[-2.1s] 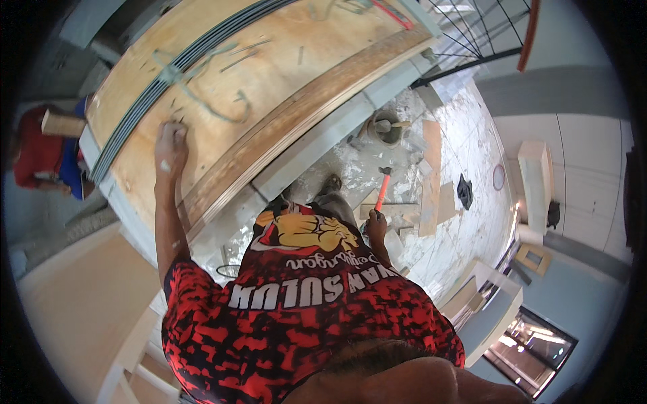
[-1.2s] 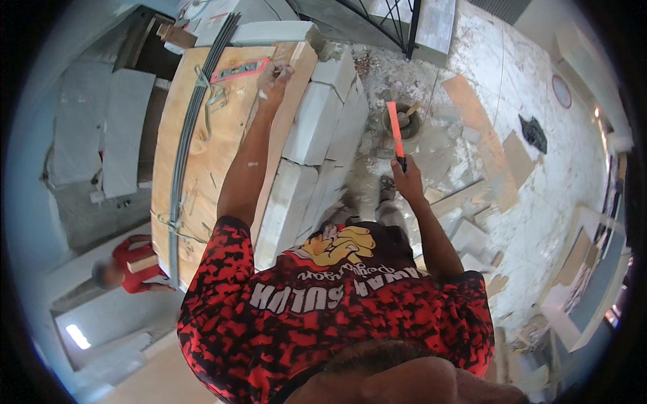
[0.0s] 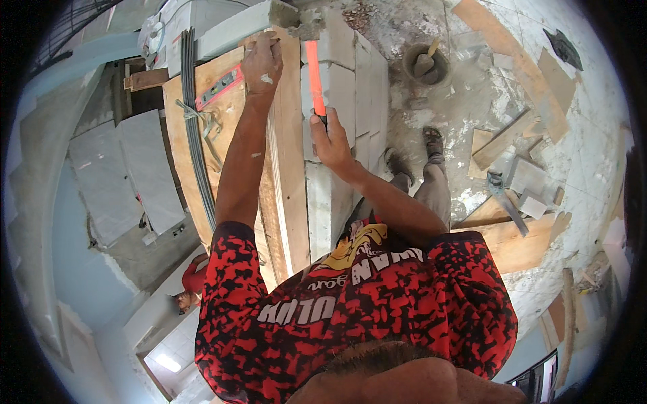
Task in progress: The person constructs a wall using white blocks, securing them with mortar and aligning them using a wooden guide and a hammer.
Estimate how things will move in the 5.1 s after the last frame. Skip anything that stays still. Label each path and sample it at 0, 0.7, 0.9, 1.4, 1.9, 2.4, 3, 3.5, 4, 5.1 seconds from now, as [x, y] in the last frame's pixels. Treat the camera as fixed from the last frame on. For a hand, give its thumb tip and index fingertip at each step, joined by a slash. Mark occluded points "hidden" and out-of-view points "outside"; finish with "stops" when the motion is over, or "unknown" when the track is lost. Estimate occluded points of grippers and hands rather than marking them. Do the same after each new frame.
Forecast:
hammer with orange handle: [314, 73] [312, 72] [314, 70] [306, 73] [316, 75] [323, 66] [334, 65] [379, 73] [324, 73] [383, 81]
left hand: [276, 44]/[273, 36] [284, 41]/[286, 35] [282, 42]/[285, 29] [281, 42]/[284, 29] [279, 67]/[259, 48] [281, 64]/[263, 46] stops
right hand: [312, 121]/[316, 120] [309, 114]/[312, 113] [308, 112]/[310, 113] [308, 113]/[311, 114] [309, 118]/[311, 118] [316, 111]/[321, 103] [322, 111]/[323, 102] [336, 110]/[333, 104] [321, 116]/[322, 116] [330, 102]/[330, 93]

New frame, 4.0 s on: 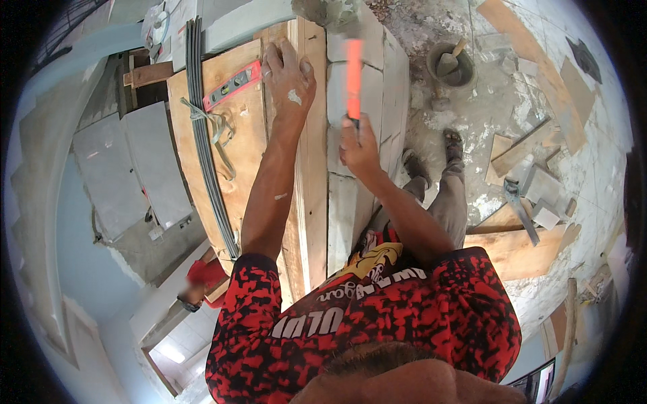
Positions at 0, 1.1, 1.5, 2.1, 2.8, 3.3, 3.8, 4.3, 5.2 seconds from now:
hammer with orange handle: [353, 73] [424, 91] [338, 80] [335, 84] [339, 80] [433, 97] [352, 80] [336, 79] [342, 80]
right hand: [348, 122]/[348, 121] [363, 109]/[362, 97] [338, 122]/[339, 121] [333, 127]/[335, 121] [324, 130]/[326, 124] [359, 119]/[360, 115] [342, 123]/[349, 122] [337, 118]/[340, 118] [331, 120]/[333, 124]

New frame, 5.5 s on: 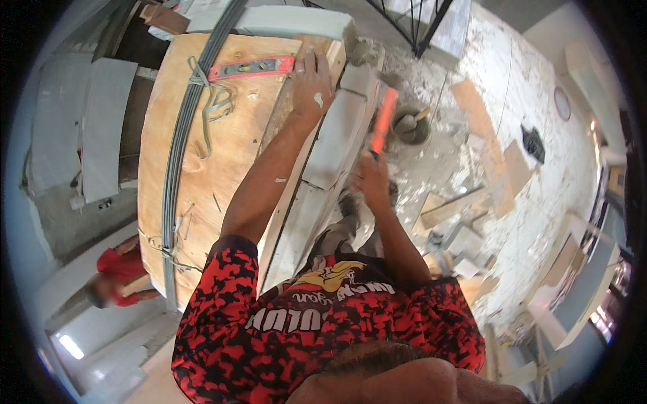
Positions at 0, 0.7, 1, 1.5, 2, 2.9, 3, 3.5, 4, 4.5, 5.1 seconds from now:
hammer with orange handle: [384, 118] [455, 152] [395, 111] [305, 161] [348, 160] [317, 206] [314, 207] [291, 276] [278, 319] [272, 327] [260, 327]
left hand: [329, 79]/[320, 55] [317, 109]/[305, 86] [302, 144]/[277, 130] [222, 256]/[220, 250] [182, 261]/[178, 259] [194, 297]/[187, 295] [206, 324]/[205, 319] [261, 342]/[261, 337] [236, 325]/[235, 325] [235, 331]/[232, 330] [236, 332]/[234, 330]
right hand: [366, 154]/[367, 156] [453, 183]/[454, 186] [412, 149]/[417, 138] [340, 190]/[342, 177] [377, 200]/[384, 189] [345, 240]/[348, 226] [348, 237]/[348, 226] [330, 289]/[328, 277] [304, 332]/[299, 320] [294, 343]/[290, 331] [282, 343]/[277, 328]

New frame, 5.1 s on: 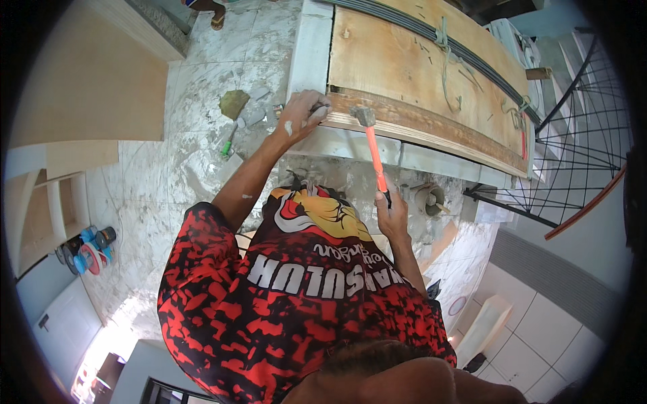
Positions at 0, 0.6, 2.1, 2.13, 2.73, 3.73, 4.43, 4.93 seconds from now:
hammer with orange handle: [374, 151] [403, 132] [363, 128] [362, 132] [375, 103] [364, 133] [362, 138] [363, 122]
small metal nail: [328, 107] [331, 129] hidden hidden [332, 132] stops
left hand: [328, 110]/[324, 105] [337, 125]/[329, 124] [337, 109]/[323, 114] [337, 109]/[323, 114] [366, 100]/[341, 110] [371, 98]/[338, 111] [412, 121]/[410, 101] [414, 100]/[416, 97]
right hand: [379, 192]/[384, 175] [423, 166]/[421, 149] [424, 120]/[394, 125] [424, 123]/[394, 129] [418, 119]/[402, 101] [423, 114]/[399, 123] [426, 121]/[405, 124] [431, 117]/[398, 126]

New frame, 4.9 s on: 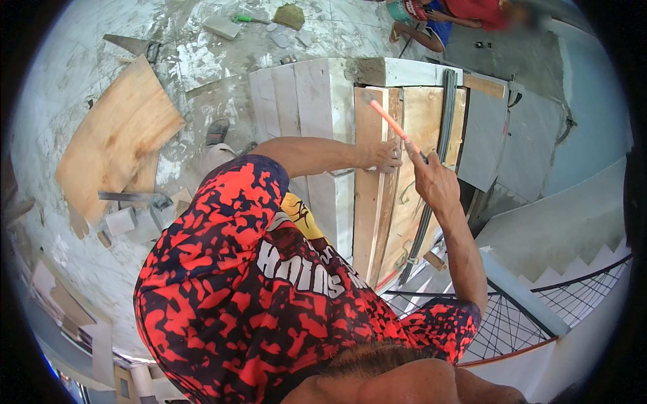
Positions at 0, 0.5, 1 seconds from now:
hammer with orange handle: [389, 121] [368, 126] [311, 158]
right hand: [420, 174]/[405, 150] [414, 174]/[398, 156] [392, 179]/[361, 165]

